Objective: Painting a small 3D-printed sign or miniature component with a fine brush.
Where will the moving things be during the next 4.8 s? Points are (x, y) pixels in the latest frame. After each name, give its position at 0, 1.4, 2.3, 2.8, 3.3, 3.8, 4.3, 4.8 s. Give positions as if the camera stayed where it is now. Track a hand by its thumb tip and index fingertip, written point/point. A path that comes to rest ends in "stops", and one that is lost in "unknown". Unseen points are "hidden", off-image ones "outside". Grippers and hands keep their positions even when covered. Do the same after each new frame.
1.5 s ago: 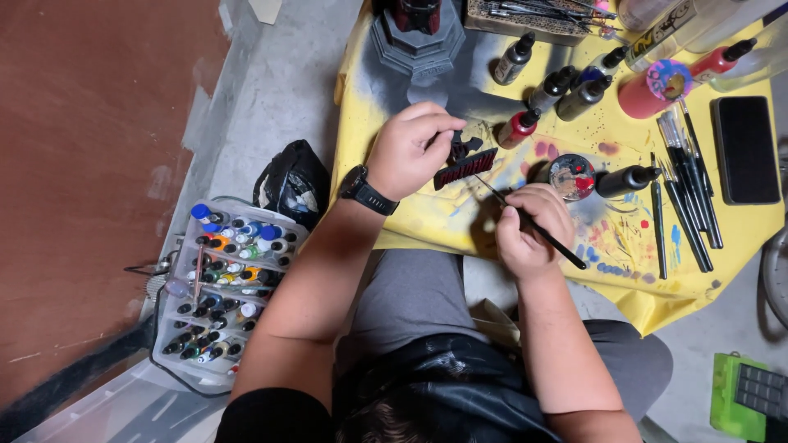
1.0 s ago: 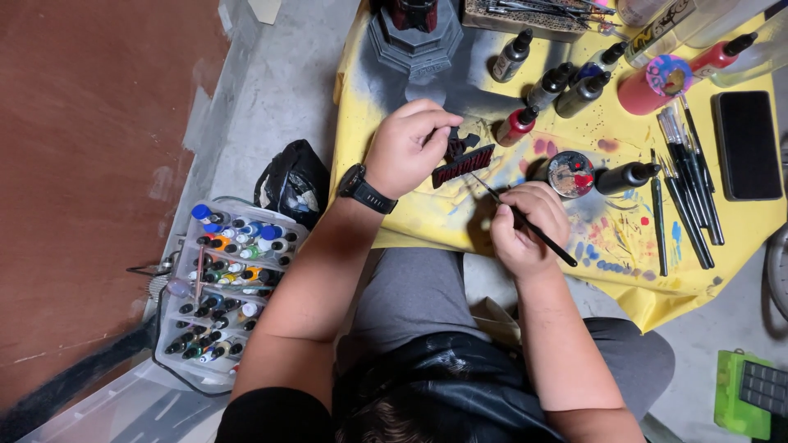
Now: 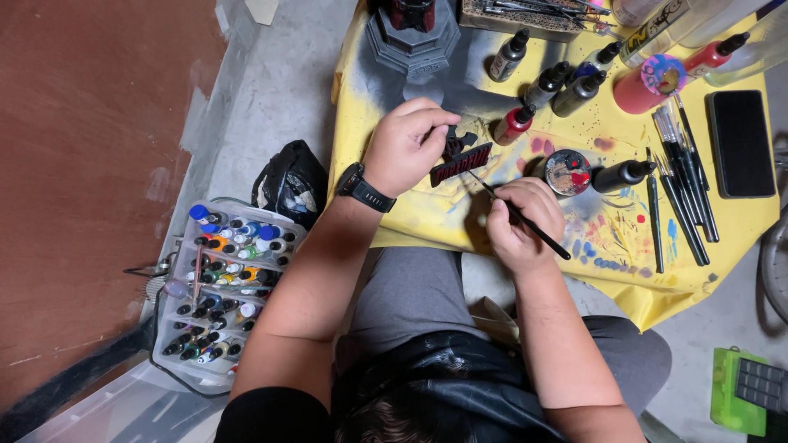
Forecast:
right hand: (496, 196)/(497, 195) (499, 196)/(500, 197) (506, 194)/(506, 196) stops

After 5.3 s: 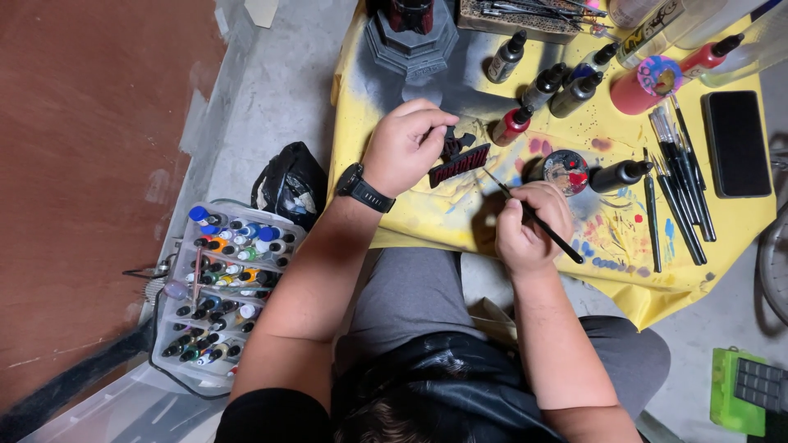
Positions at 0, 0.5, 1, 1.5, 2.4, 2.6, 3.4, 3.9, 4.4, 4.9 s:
black and red Daredevil sign: (458, 158) (457, 158) (458, 159) (464, 150) (478, 135) (472, 120) (419, 73) (432, 56) (432, 59) (435, 77)
left hand: (440, 127)/(455, 121) (441, 126)/(455, 120) (440, 126)/(455, 120) (434, 117)/(450, 104) (421, 106)/(438, 90) (410, 86)/(428, 69) (373, 31)/(390, 19) (388, 11)/(404, 0) (386, 13)/(404, 2) (383, 26)/(401, 13)

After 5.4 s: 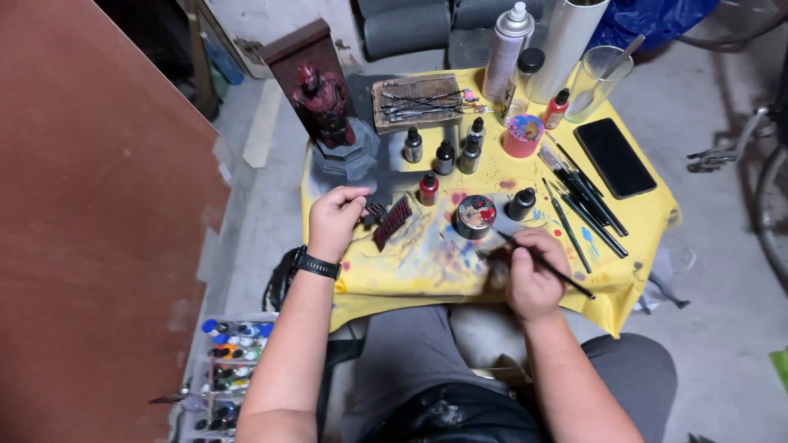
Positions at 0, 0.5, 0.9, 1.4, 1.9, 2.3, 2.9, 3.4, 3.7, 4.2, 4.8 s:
black and red Daredevil sign: (388, 221) (395, 240) stops
fine black paintbrush: (543, 262) (572, 254) (576, 270) (567, 284) (526, 338) (532, 348) (530, 345) (533, 346) (597, 328) (602, 321) (603, 321)
dark red paint bottle with white label: (427, 191) (427, 191) (427, 189) (448, 249) (489, 352) (493, 365) (481, 350) (485, 352) (467, 301) (460, 204) (465, 203)
black bottle cap: (430, 178) (430, 178) (429, 181) (455, 237) (485, 302) (513, 361) (507, 349) (509, 351) (565, 321) (570, 315) (572, 316)
left hand: (360, 201)/(368, 189) (377, 217)/(387, 210) (427, 203)/(424, 168) (460, 254)/(455, 244) (490, 361)/(485, 328) (498, 373)/(503, 358) (487, 363)/(491, 343) (492, 360)/(497, 347) (466, 306)/(480, 288) (446, 212)/(462, 193) (451, 204)/(466, 195)
right hand: (524, 244)/(520, 240) (553, 241)/(553, 241) (562, 264)/(557, 250) (548, 292)/(539, 280) (496, 343)/(509, 349) (513, 364)/(516, 360) (503, 354)/(509, 355) (508, 360)/(503, 346) (558, 334)/(564, 314) (564, 326)/(573, 309) (566, 326)/(575, 309)

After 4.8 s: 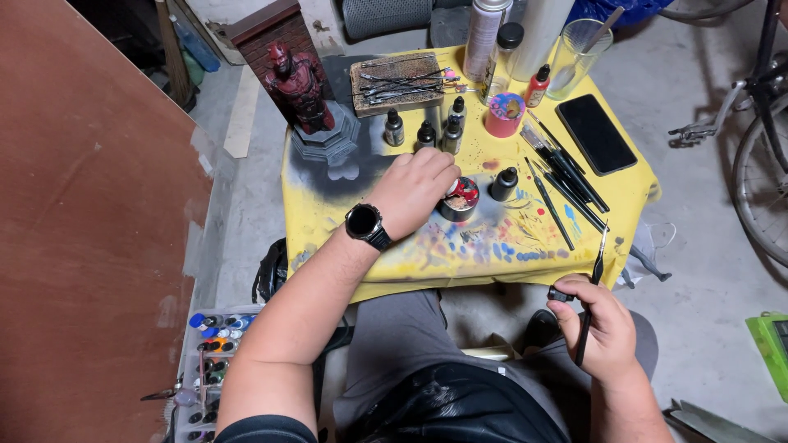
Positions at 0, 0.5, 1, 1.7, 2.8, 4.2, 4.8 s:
fine black paintbrush: (591, 298) (592, 295) (595, 294) (594, 297) (516, 236) (528, 295) (533, 293)
dark red paint bottle with white label: (451, 186) (452, 187) (453, 187) (451, 186) (452, 242) (474, 303) (479, 301)
black bottle cap: (560, 294) (560, 292) (564, 291) (560, 291) (484, 245) (505, 300) (511, 295)
left hand: (437, 186)/(452, 177) (439, 185)/(453, 178) (436, 183)/(454, 180) (438, 191)/(454, 176) (457, 252)/(465, 228) (483, 319)/(478, 287) (488, 314)/(480, 284)
right hand: (554, 304)/(563, 288) (554, 301)/(564, 285) (557, 301)/(566, 286) (554, 300)/(565, 282) (482, 247)/(477, 238) (498, 310)/(520, 304) (507, 303)/(512, 290)

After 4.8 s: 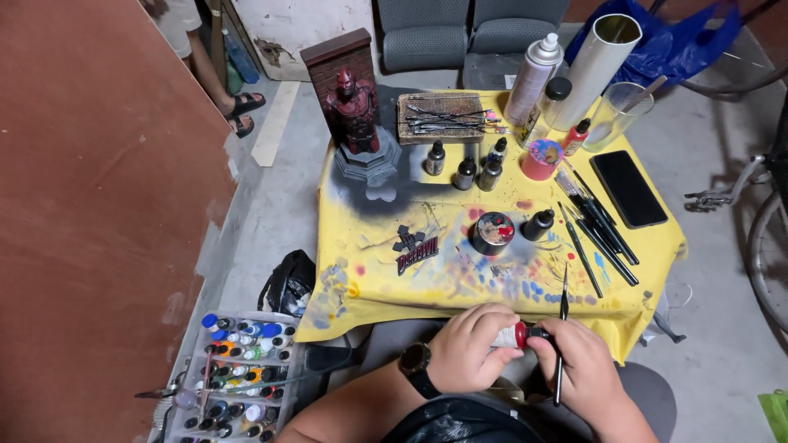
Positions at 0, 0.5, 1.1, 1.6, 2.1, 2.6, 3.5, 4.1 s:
fine black paintbrush: (561, 335) (597, 329) (582, 329) (572, 332) (565, 327) (559, 330) (572, 262) (568, 260)
dark red paint bottle with white label: (508, 336) (456, 222) (463, 201) stops
black bottle cap: (537, 335) (462, 213) (466, 192) stops
left hand: (520, 350)/(514, 319) (462, 230)/(459, 205) (469, 212)/(467, 191) (391, 221)/(404, 216) (392, 231)/(408, 224) (396, 237)/(408, 231) (404, 231)/(417, 221) (404, 229)/(415, 219)
right hand: (534, 342)/(539, 329) (571, 331)/(570, 306) (551, 331)/(551, 315) (547, 338)/(545, 319) (537, 333)/(538, 318) (536, 336)/(533, 320) (553, 245)/(548, 246) (552, 246)/(542, 249)

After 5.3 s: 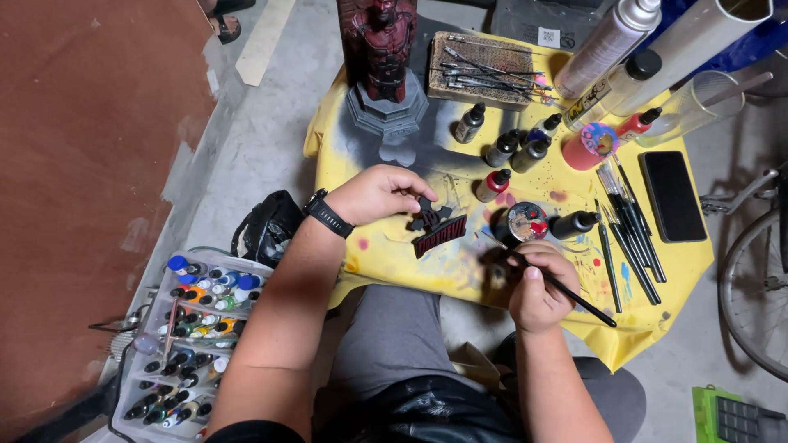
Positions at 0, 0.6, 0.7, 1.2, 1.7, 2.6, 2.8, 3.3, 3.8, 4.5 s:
fine black paintbrush: (557, 283) (528, 276) (526, 275) (519, 273) (517, 271) (518, 272) (520, 273) (520, 273) (591, 282) (597, 276)
left hand: (418, 209)/(434, 199) (419, 211)/(433, 202) (419, 211)/(435, 202) (419, 212)/(433, 202) (419, 211)/(433, 202) (419, 213)/(433, 203) (419, 212)/(433, 202) (419, 211)/(433, 202) (421, 207)/(436, 197) (434, 207)/(451, 197)
right hand: (531, 265)/(529, 259) (508, 257)/(507, 254) (506, 255)/(506, 252) (499, 252)/(500, 249) (498, 251)/(498, 249) (499, 253)/(499, 249) (498, 253)/(498, 250) (501, 253)/(499, 250) (577, 263)/(576, 258) (585, 256)/(582, 256)

